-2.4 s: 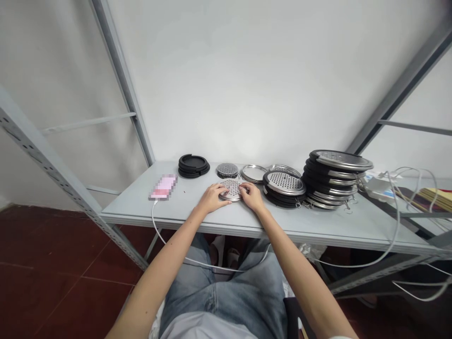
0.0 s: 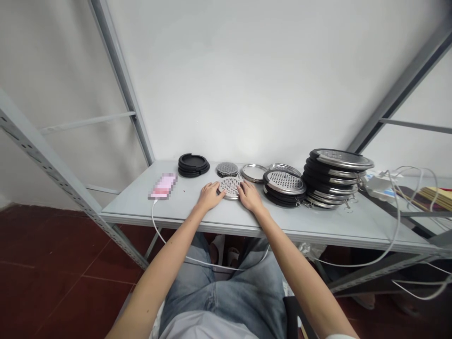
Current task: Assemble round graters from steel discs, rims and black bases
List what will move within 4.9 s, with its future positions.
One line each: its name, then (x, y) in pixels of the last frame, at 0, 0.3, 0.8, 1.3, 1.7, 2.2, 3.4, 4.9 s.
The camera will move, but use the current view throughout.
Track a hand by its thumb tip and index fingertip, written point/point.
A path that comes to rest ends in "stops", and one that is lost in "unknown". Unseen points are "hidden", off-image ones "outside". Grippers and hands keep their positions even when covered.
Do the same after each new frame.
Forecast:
round black base: (193, 161) (193, 161) (193, 161) (193, 161) (193, 161) (193, 159) (186, 161) (209, 184)
left hand: (225, 191)/(222, 188) (225, 191)/(224, 186) (225, 191)/(226, 184) (213, 180)/(213, 174) (179, 169)/(183, 159) (185, 169)/(187, 162) (185, 166)/(186, 162) (198, 194)/(202, 191)

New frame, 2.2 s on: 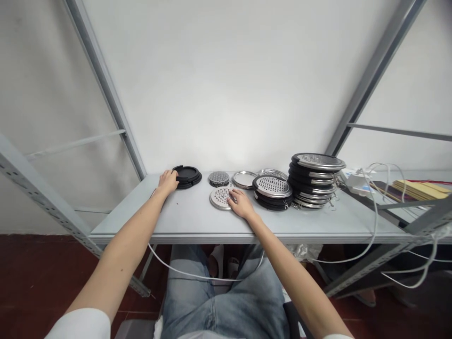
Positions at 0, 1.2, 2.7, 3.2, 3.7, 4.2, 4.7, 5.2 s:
perforated steel grater disc with rim: (222, 198) (222, 199) (229, 196) (229, 195) (232, 194) (227, 195) stops
round black base: (185, 172) (178, 174) (201, 195) (202, 197) (202, 197) (208, 197) (217, 196) (217, 196)
left hand: (178, 182)/(179, 175) (178, 179)/(179, 175) (191, 206)/(195, 203) (205, 203)/(205, 197) (205, 203)/(205, 197) (212, 204)/(211, 195) (213, 194)/(215, 188) (213, 196)/(213, 192)
right hand: (228, 198)/(228, 192) (229, 198)/(228, 193) (235, 196)/(235, 192) (223, 204)/(226, 194) (224, 203)/(225, 198) (221, 204)/(220, 198) (221, 208)/(219, 202) (235, 195)/(236, 188)

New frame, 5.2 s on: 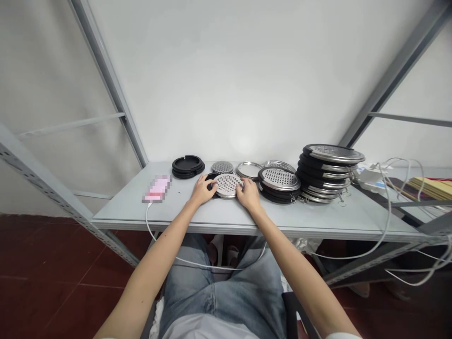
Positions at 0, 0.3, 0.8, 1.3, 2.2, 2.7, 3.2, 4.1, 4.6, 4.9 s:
left hand: (216, 186)/(216, 181) (214, 187)/(210, 177) (215, 188)/(212, 176) (214, 190)/(213, 174) (223, 201)/(216, 175) (222, 201)/(215, 176) unknown
right hand: (238, 185)/(240, 179) (235, 187)/(238, 178) (232, 190)/(233, 181) (231, 191)/(232, 181) (237, 185)/(236, 181) (233, 189)/(234, 182) (232, 188)/(235, 179) (227, 199)/(232, 177) stops

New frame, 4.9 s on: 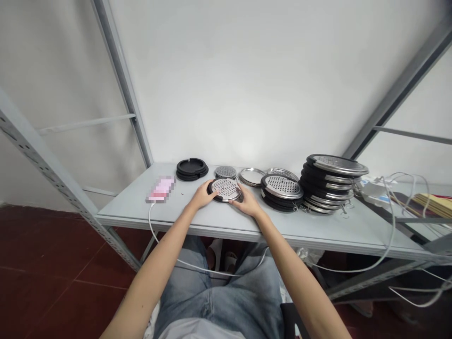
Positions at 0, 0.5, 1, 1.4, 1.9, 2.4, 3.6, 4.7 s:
left hand: (218, 191)/(216, 180) (213, 189)/(214, 179) (214, 189)/(213, 178) (213, 189)/(213, 180) (216, 192)/(214, 180) (220, 194)/(217, 183) (224, 200)/(217, 183) (223, 199)/(216, 184)
right hand: (229, 201)/(236, 182) (229, 202)/(235, 183) (228, 202)/(235, 183) (229, 201)/(235, 182) (229, 201)/(234, 182) (229, 201)/(235, 182) (232, 198)/(237, 182) (239, 192)/(237, 190)

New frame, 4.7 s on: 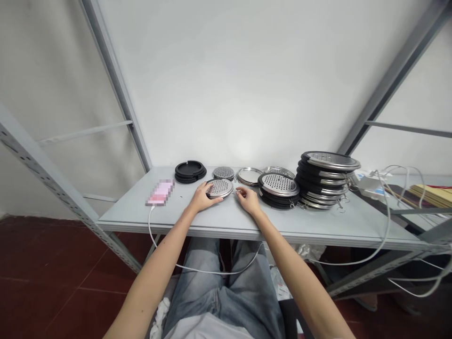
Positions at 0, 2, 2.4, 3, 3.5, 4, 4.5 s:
right hand: (237, 192)/(235, 190) (236, 190)/(237, 185) (226, 203)/(231, 184) stops

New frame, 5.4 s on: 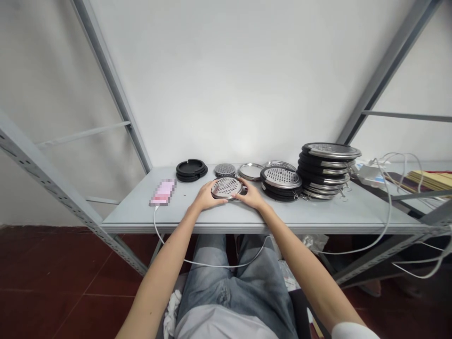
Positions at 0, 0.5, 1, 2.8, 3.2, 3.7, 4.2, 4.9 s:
perforated steel grater disc with rim: (227, 187) (227, 189) (226, 189) (279, 170) stops
round black base: (228, 190) (227, 191) (226, 191) (280, 174) stops
left hand: (226, 201)/(219, 179) (227, 203)/(218, 179) (227, 203)/(217, 179) (286, 185)/(269, 161) (283, 177)/(269, 161) (233, 177)/(235, 174) (216, 184)/(218, 181) (220, 190)/(220, 186)

